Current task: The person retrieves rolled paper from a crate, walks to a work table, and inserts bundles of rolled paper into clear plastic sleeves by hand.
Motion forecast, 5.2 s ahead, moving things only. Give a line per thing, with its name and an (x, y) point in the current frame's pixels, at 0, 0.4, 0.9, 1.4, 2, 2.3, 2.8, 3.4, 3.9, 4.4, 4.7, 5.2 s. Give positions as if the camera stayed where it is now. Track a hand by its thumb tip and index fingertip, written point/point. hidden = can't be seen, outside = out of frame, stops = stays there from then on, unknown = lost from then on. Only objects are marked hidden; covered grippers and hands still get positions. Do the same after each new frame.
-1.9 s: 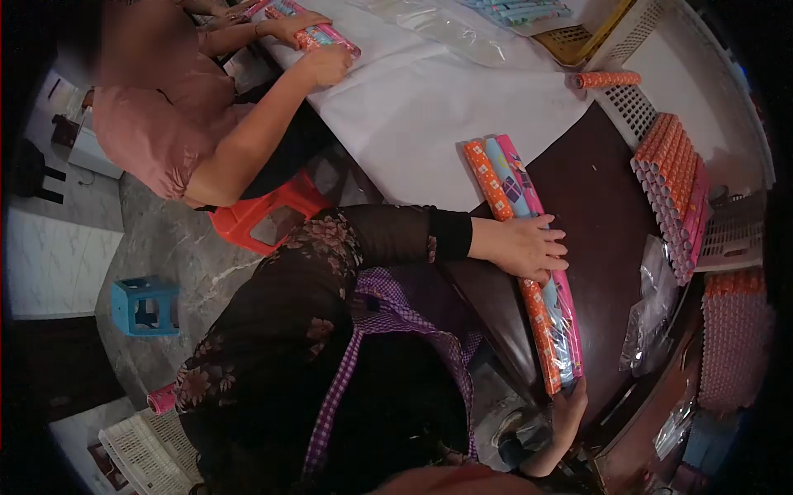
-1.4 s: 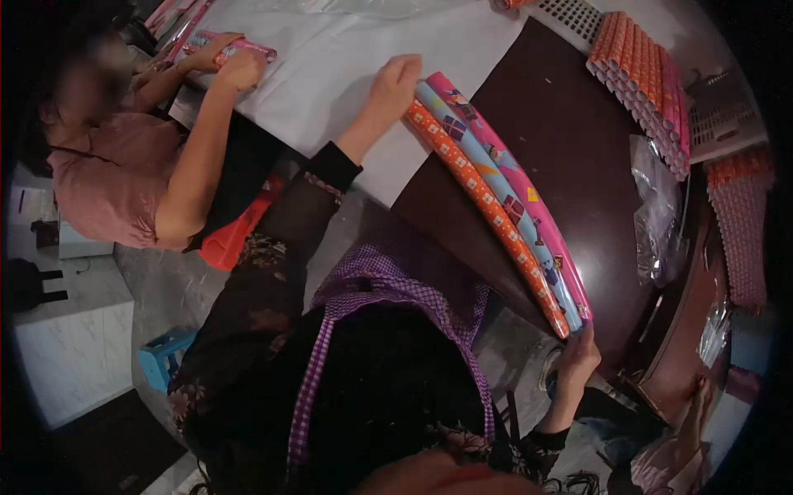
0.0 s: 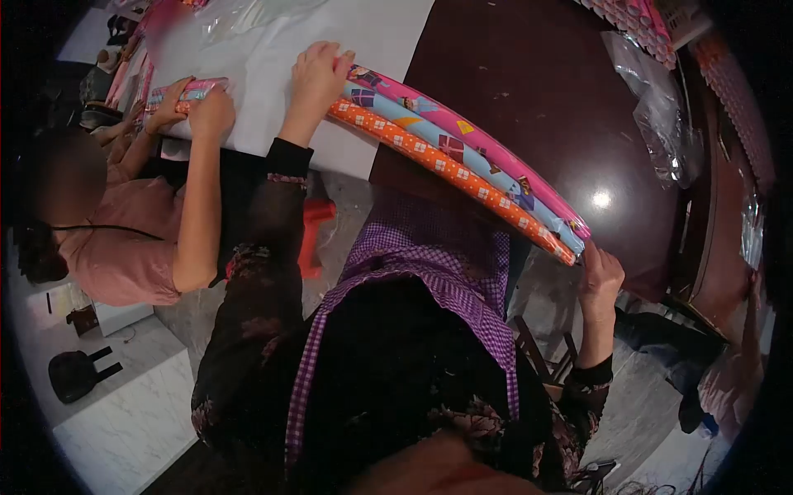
bundle of three wrapping paper rolls in a clear sleeve: (456, 151) (455, 144) (442, 137) (445, 129) (444, 130) (438, 140) (448, 167) (438, 165) (431, 157) (430, 156) (435, 160) (447, 141)
left hand: (350, 53)/(334, 47) (459, 148)/(464, 105) (478, 196)/(485, 130) (526, 230)/(555, 169) (522, 234)/(550, 170) (498, 252)/(538, 198) (439, 240)/(414, 210) (460, 222)/(475, 208) (457, 224)/(466, 211) (454, 217)/(454, 212) (419, 201)/(402, 187) (508, 197)/(511, 157)
right hand: (586, 261)/(588, 239) (585, 258)/(585, 240) (592, 249)/(588, 234) (592, 228)/(588, 213) (588, 239)/(593, 218) (558, 271)/(561, 263) (515, 271)/(514, 272) (473, 269)/(470, 265) (469, 263)/(462, 275) (470, 264)/(471, 279) (481, 264)/(490, 281) (542, 236)/(540, 252)

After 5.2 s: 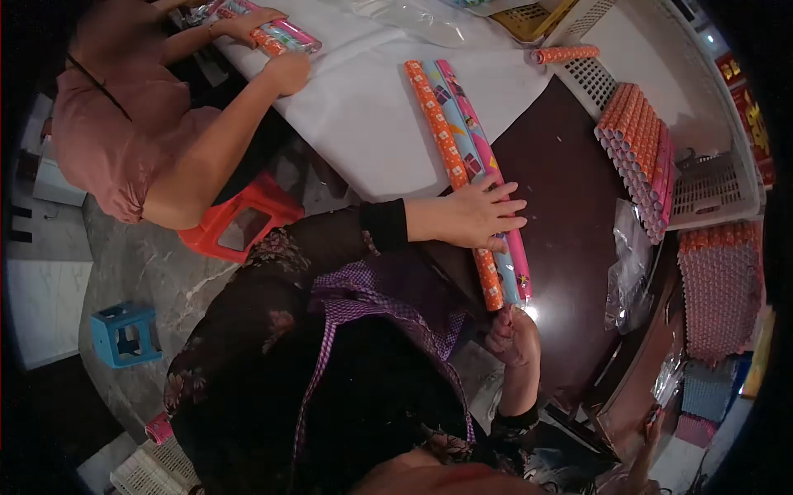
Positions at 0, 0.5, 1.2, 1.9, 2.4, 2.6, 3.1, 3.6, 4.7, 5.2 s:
bundle of three wrapping paper rolls in a clear sleeve: (477, 178) (473, 170) (481, 187) (490, 190) (482, 187) (481, 187) (483, 188) (492, 192) (471, 166) (472, 169)
left hand: (504, 252)/(522, 220) (500, 239)/(518, 208) (500, 237)/(523, 209) (502, 236)/(525, 210) (503, 237)/(524, 210) (503, 237)/(523, 209) (502, 237)/(524, 209) (502, 235)/(525, 209) (503, 244)/(523, 209) (502, 243)/(522, 210)
right hand: (515, 303)/(506, 318) (541, 317)/(536, 316) (523, 308)/(529, 302) (549, 339)/(543, 328) (518, 325)/(520, 319) (505, 328)/(511, 323) (539, 338)/(534, 340) (551, 368)/(556, 366) (525, 286)/(521, 298) (523, 285)/(524, 294)

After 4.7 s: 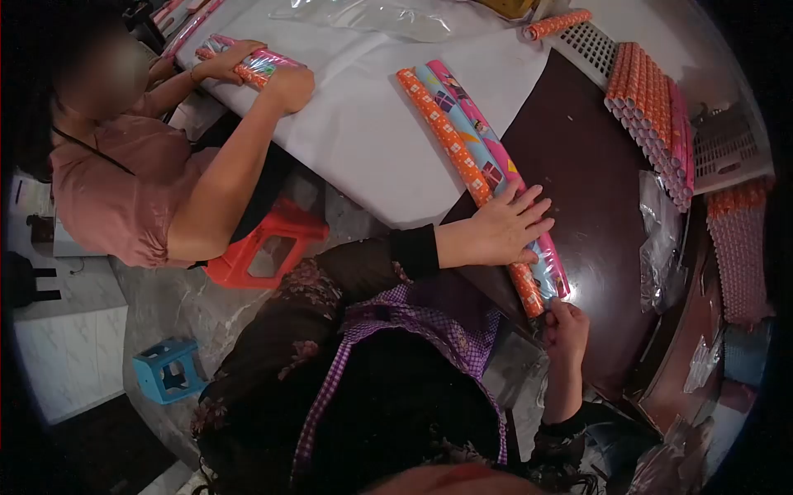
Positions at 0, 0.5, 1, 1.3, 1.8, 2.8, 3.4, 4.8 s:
bundle of three wrapping paper rolls in a clear sleeve: (491, 179) (493, 181) (497, 185) (496, 187) (498, 184) (458, 210) (446, 214) (450, 227)
left hand: (532, 260)/(550, 221) (531, 260)/(549, 222) (530, 257)/(547, 222) (531, 259)/(547, 221) (537, 258)/(551, 217) (446, 314)/(464, 310) (420, 313)/(433, 303) (407, 323)/(406, 325)
right hand: (557, 297)/(554, 310) (555, 294)/(556, 303) (553, 320)/(594, 291) (536, 314)/(577, 284) (548, 312)/(546, 315) (445, 341)/(441, 335) (405, 339)/(401, 347) (446, 328)/(416, 307)

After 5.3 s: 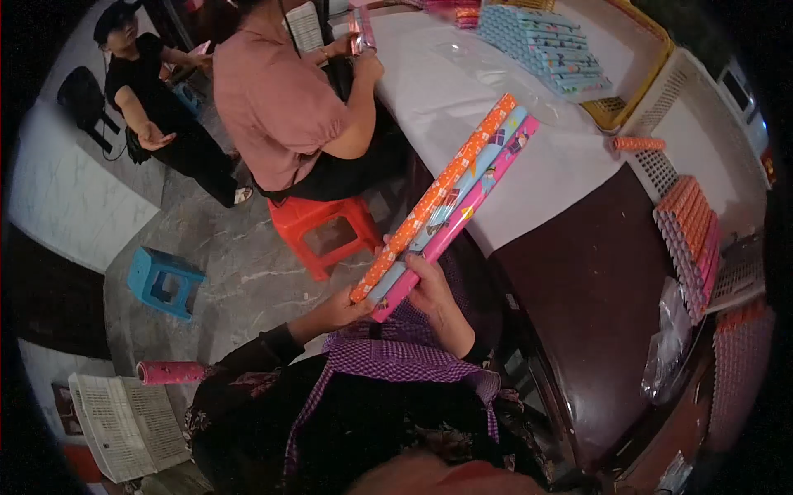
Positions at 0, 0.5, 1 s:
bundle of three wrapping paper rolls in a clear sleeve: (449, 203) (128, 167) (120, 145)
left hand: (376, 300)/(383, 286) (172, 268)/(193, 265) (141, 187)/(149, 195)
right hand: (409, 255)/(395, 236) (130, 212)/(148, 207) (246, 240)/(250, 220)

